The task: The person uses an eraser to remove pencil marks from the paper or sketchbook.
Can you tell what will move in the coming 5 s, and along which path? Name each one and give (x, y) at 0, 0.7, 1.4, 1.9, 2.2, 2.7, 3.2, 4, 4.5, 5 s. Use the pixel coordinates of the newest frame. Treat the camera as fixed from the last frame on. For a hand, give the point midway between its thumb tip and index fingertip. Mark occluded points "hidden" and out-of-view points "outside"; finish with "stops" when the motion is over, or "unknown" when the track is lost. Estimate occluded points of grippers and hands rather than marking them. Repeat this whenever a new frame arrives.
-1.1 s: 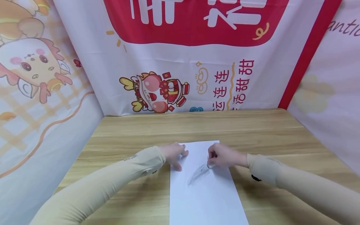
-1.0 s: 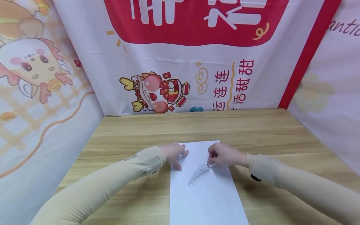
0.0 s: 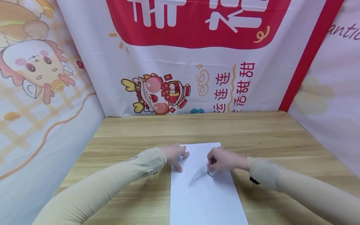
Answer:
small white eraser: (210, 173) (207, 175) (208, 168) (210, 171) (211, 163) (212, 160) (209, 162) (205, 168) (208, 164) (212, 160)
right hand: (208, 166) (205, 168) (205, 165) (207, 164) (207, 162) (207, 157) (206, 160) (204, 163) (206, 162) (207, 157)

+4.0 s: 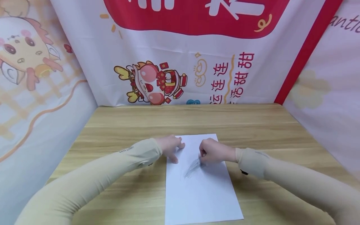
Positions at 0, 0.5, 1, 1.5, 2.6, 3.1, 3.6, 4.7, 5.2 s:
small white eraser: (201, 161) (204, 157) (208, 153) (209, 153) (205, 156) (210, 155) (206, 153) hidden (206, 158)
right hand: (200, 156) (202, 155) (204, 150) (205, 150) (202, 151) (207, 151) (202, 149) unknown

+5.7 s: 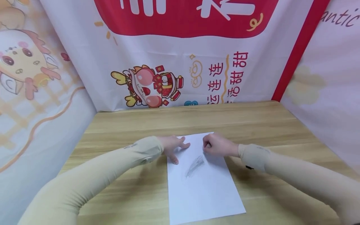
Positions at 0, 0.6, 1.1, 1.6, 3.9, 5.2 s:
small white eraser: (205, 152) (205, 156) (202, 164) (203, 161) (201, 154) (202, 160)

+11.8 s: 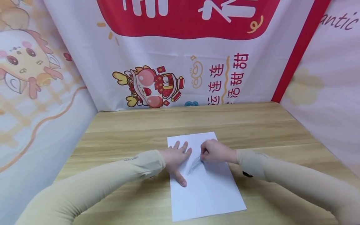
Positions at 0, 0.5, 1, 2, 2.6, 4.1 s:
small white eraser: (202, 159) (204, 163) (203, 159) (201, 152) (202, 152) (204, 155)

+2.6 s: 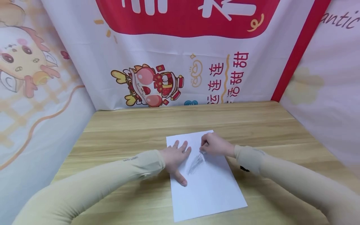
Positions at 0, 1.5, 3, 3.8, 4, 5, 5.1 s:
small white eraser: (202, 151) (204, 155) (204, 162) (202, 157) stops

